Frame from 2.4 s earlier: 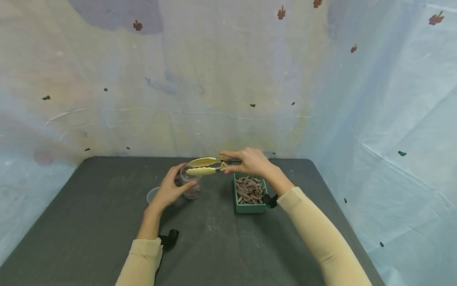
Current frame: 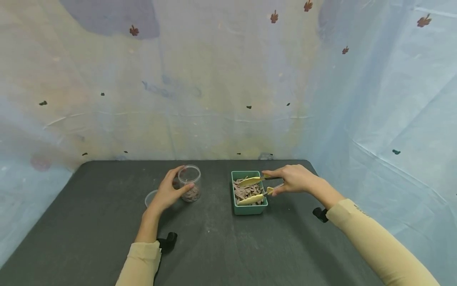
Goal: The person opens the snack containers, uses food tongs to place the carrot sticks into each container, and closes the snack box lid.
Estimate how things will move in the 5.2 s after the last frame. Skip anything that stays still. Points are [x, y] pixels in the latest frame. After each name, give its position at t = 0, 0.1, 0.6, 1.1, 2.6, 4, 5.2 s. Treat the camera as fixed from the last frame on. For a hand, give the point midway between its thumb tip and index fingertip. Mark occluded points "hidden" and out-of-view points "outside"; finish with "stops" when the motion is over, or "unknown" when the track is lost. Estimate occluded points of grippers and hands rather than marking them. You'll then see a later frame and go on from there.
yellow-tipped food tongs: [266, 187] [267, 186] [266, 188] [268, 188] [272, 185] [261, 170] [226, 160]
bunch of brownish snack sticks: hidden hidden [247, 192] [246, 192] [243, 183] [230, 169] [196, 158]
right hand: [264, 185] [264, 185] [265, 187] [266, 187] [273, 185] [263, 172] [228, 160]

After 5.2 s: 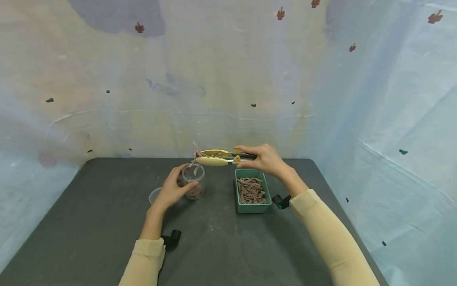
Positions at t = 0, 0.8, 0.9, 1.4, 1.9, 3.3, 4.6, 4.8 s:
yellow-tipped food tongs: [231, 158] [222, 163] [222, 163] [217, 162] [215, 162] [257, 166] [270, 181] [269, 181]
bunch of brownish snack sticks: [200, 156] [192, 164] [192, 163] [190, 168] [188, 170] hidden hidden hidden
short curved snack stick: hidden hidden hidden hidden [210, 175] [214, 186] stops
right hand: [232, 158] [221, 161] [220, 160] [215, 161] [213, 162] [256, 165] [266, 179] [265, 179]

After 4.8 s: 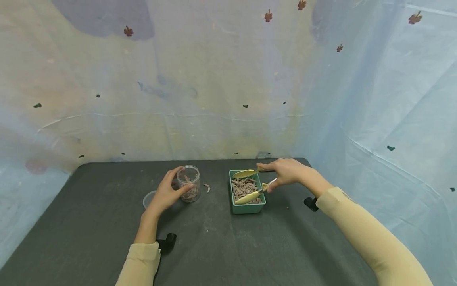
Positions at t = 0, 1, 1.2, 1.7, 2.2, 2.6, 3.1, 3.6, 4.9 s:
yellow-tipped food tongs: [262, 180] [258, 180] [259, 181] [261, 182] [264, 183] [267, 184] [271, 181] [272, 173] [245, 160]
bunch of brownish snack sticks: hidden [243, 188] [243, 188] [240, 187] [239, 186] [239, 183] [243, 180] [243, 170] [216, 157]
right hand: [259, 179] [255, 180] [255, 181] [259, 182] [263, 183] [267, 182] [272, 180] [272, 173] [247, 159]

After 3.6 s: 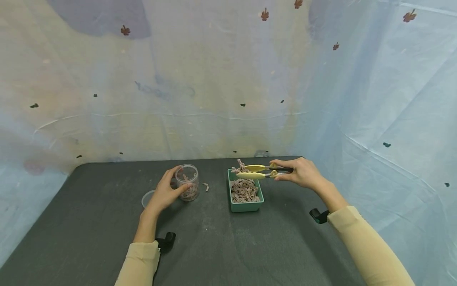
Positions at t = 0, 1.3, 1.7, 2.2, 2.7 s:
yellow-tipped food tongs: [270, 171] [243, 158] [230, 158] [218, 163] [213, 164]
bunch of brownish snack sticks: [241, 168] [214, 156] [200, 156] [189, 163] [184, 165]
right hand: [270, 171] [245, 157] [231, 158] [218, 161] [212, 163]

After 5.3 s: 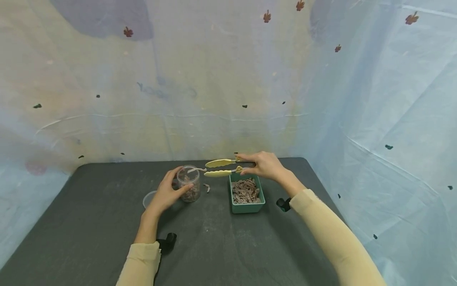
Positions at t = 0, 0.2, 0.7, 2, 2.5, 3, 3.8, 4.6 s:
yellow-tipped food tongs: [236, 166] [234, 167] [235, 167] [229, 164] [251, 169] [266, 176] [262, 183] [263, 187]
right hand: [235, 165] [233, 166] [234, 167] [228, 164] [250, 169] [265, 176] [260, 182] [262, 186]

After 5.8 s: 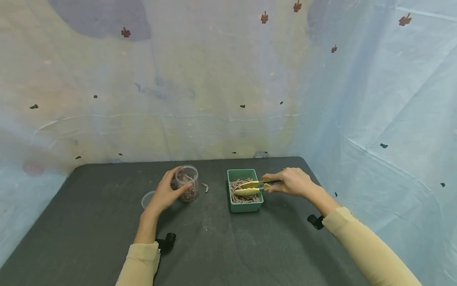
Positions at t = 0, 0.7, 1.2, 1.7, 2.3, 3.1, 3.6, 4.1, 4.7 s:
yellow-tipped food tongs: [262, 186] [265, 179] [260, 173] [248, 167] [230, 164] [212, 165] [210, 169] [210, 170] [215, 167]
small bunch of brownish snack sticks: [240, 187] [240, 177] [235, 171] [221, 165] [201, 162] [185, 164] [183, 168] [184, 172] hidden
right hand: [263, 187] [266, 180] [261, 176] [250, 169] [231, 164] [214, 166] [211, 169] [210, 170] [215, 168]

